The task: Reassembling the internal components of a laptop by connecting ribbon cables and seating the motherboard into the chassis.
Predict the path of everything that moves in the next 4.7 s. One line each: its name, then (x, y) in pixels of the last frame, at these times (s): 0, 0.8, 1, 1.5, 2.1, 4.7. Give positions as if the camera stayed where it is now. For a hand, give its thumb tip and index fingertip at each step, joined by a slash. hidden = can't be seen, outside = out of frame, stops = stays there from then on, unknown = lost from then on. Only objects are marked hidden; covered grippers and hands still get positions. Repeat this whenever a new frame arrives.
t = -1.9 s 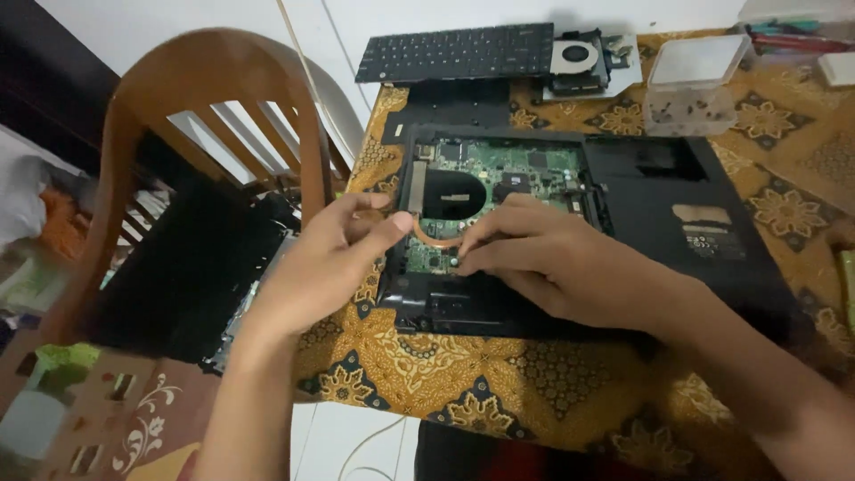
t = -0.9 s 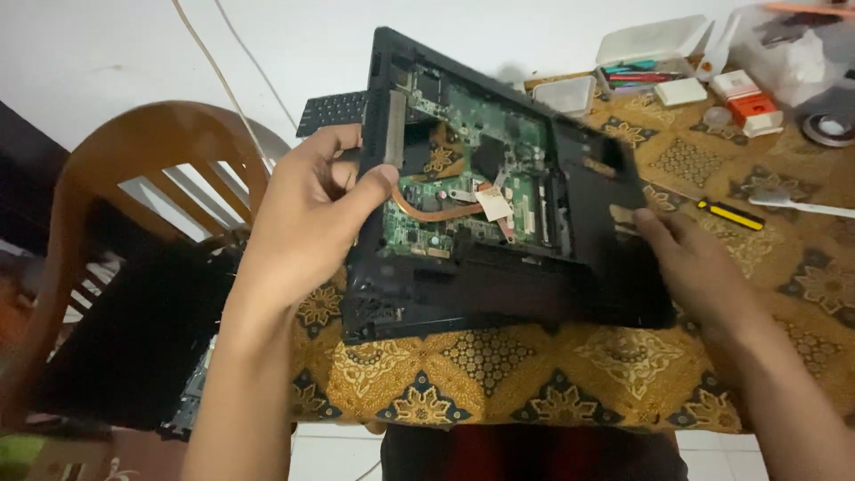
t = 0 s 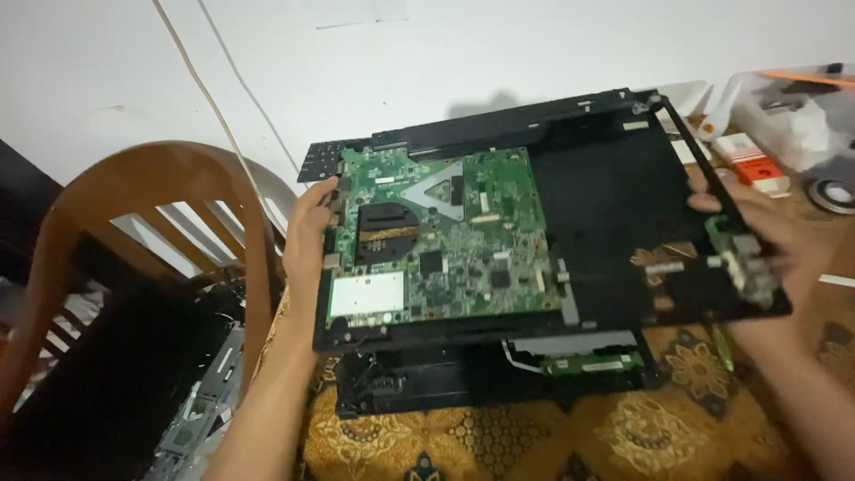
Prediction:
black laptop chassis with green motherboard: (541, 220) (510, 254) (513, 258) (513, 260) (485, 256) (519, 241)
left hand: (329, 208)/(339, 181) (340, 237)/(347, 201) (345, 245)/(349, 208) (334, 253)/(334, 245) (303, 234)/(309, 254) (369, 309)/(346, 301)
right hand: (706, 225)/(700, 202) (651, 279)/(665, 264) (642, 310)/(650, 255) (620, 311)/(632, 237) (656, 327)/(643, 228) (644, 290)/(661, 245)

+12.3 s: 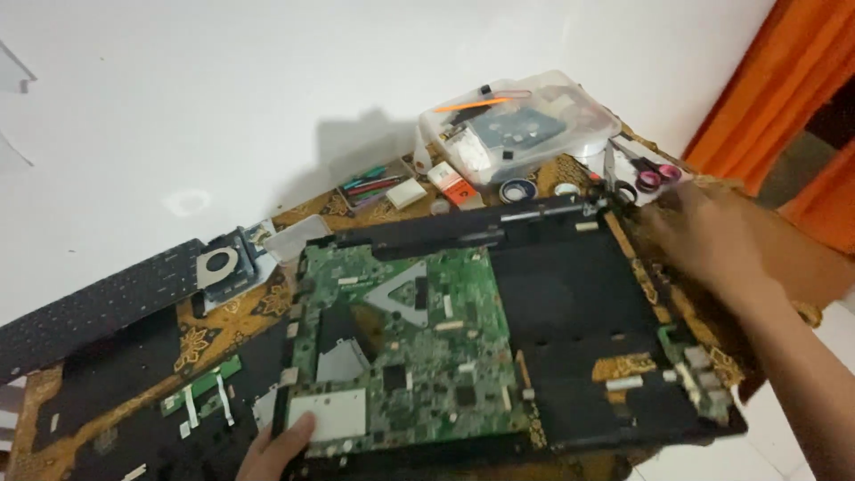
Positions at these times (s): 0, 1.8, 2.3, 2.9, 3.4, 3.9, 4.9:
black laptop chassis with green motherboard: (494, 334) hidden hidden (695, 316) (704, 307) (654, 296) (654, 296)
white toothbrush: hidden (565, 267) (557, 234) (524, 235) (540, 233) (536, 200) (552, 200)
left hand: (299, 395)/(287, 427) (570, 287)/(535, 248) (530, 275)/(534, 243) (530, 254)/(513, 262) (551, 265)/(523, 266) (546, 222)/(526, 229) (537, 227)/(525, 237)

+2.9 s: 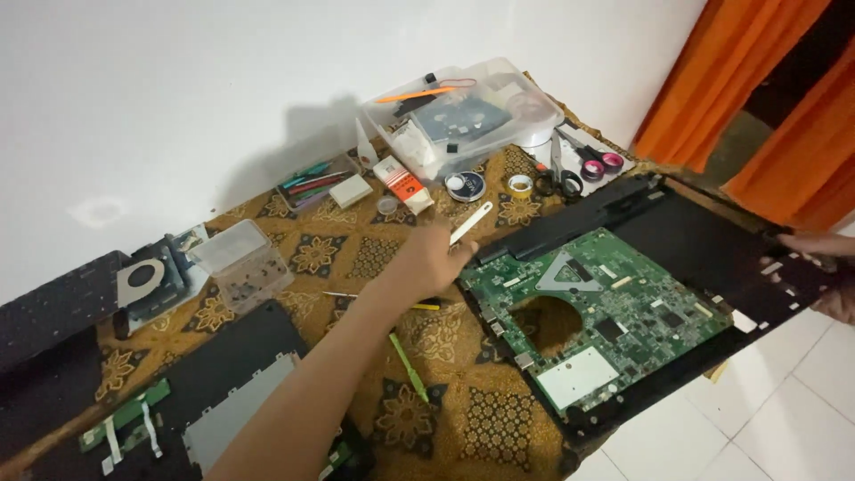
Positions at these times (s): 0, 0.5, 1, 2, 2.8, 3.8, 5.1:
black laptop chassis with green motherboard: (641, 294) (644, 290) (597, 281) stops
black laptop top case with metal plate: (187, 414) (187, 414) (187, 414) (187, 414) outside outside outside
white toothbrush: (466, 226) (482, 224) (475, 189) (492, 188) (381, 268) stops
small green screwdriver: (407, 366) (407, 366) (407, 366) (407, 366) (293, 388) (212, 360) (216, 407)
left hand: (473, 245)/(457, 255) (496, 256)/(467, 258) (487, 211)/(469, 219) (480, 217)/(468, 227) outside outside outside
right hand: (793, 235)/(771, 263) (757, 230)/(759, 236) (762, 223)/(784, 225) (655, 263)/(662, 255) (382, 353)/(386, 336) (331, 320)/(322, 303) (301, 359)/(324, 340)

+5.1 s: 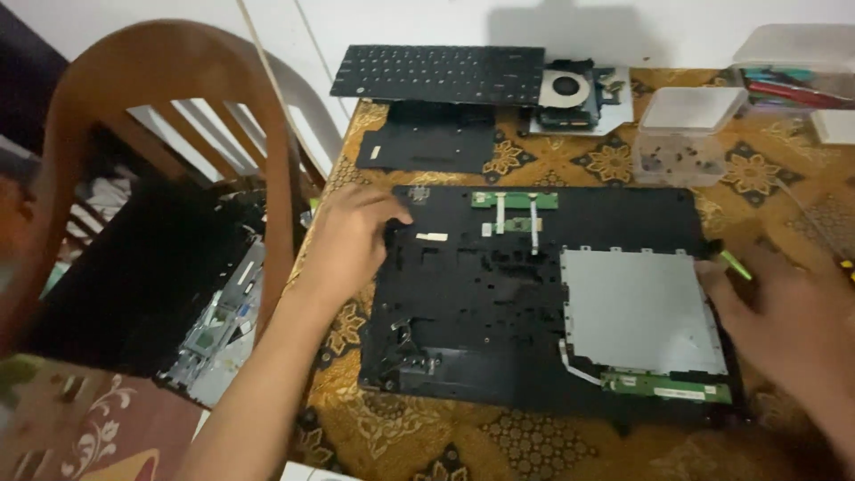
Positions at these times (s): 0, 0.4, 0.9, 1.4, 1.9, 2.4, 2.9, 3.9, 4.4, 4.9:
small green screwdriver: (735, 265) (734, 262) (745, 263) (743, 267) (747, 263) (813, 274) (839, 349) (843, 329) (771, 294) (804, 394)
left hand: (365, 230)/(408, 221) (376, 232)/(415, 250) (371, 221)/(399, 209) (372, 215)/(399, 200) (378, 214)/(403, 202) (425, 232)/(441, 236) (455, 255)/(468, 255) (495, 209)/(516, 191) (552, 277)/(551, 264) (612, 409)/(618, 371)
right hand: (707, 265)/(727, 262) (702, 256)/(711, 271) (709, 249)/(710, 290) (687, 256)/(720, 285) (696, 262)/(727, 292) (756, 270)/(764, 247) (804, 329)/(803, 319) (824, 308)/outside (768, 265)/(768, 257) outside/(841, 360)

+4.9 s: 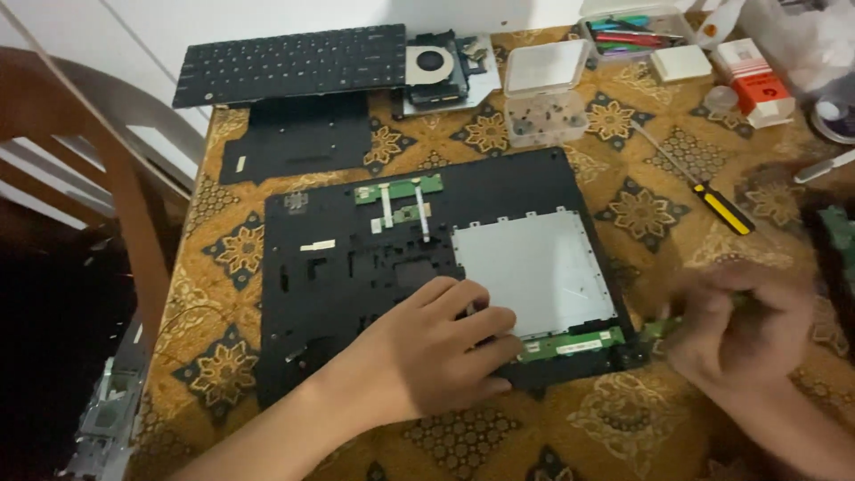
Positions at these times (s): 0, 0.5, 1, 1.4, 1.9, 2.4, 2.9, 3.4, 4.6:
left hand: (512, 390)/(509, 350) (507, 362)/(511, 343) (502, 349)/(508, 343) stops
right hand: (706, 289)/(694, 285) (665, 297)/(667, 285) (626, 304)/(641, 331) (680, 319)/(674, 323) (708, 298)/(664, 334) (715, 287)/(688, 325) (673, 316)/(690, 341) (697, 313)/(682, 346) (687, 328)/(675, 370)

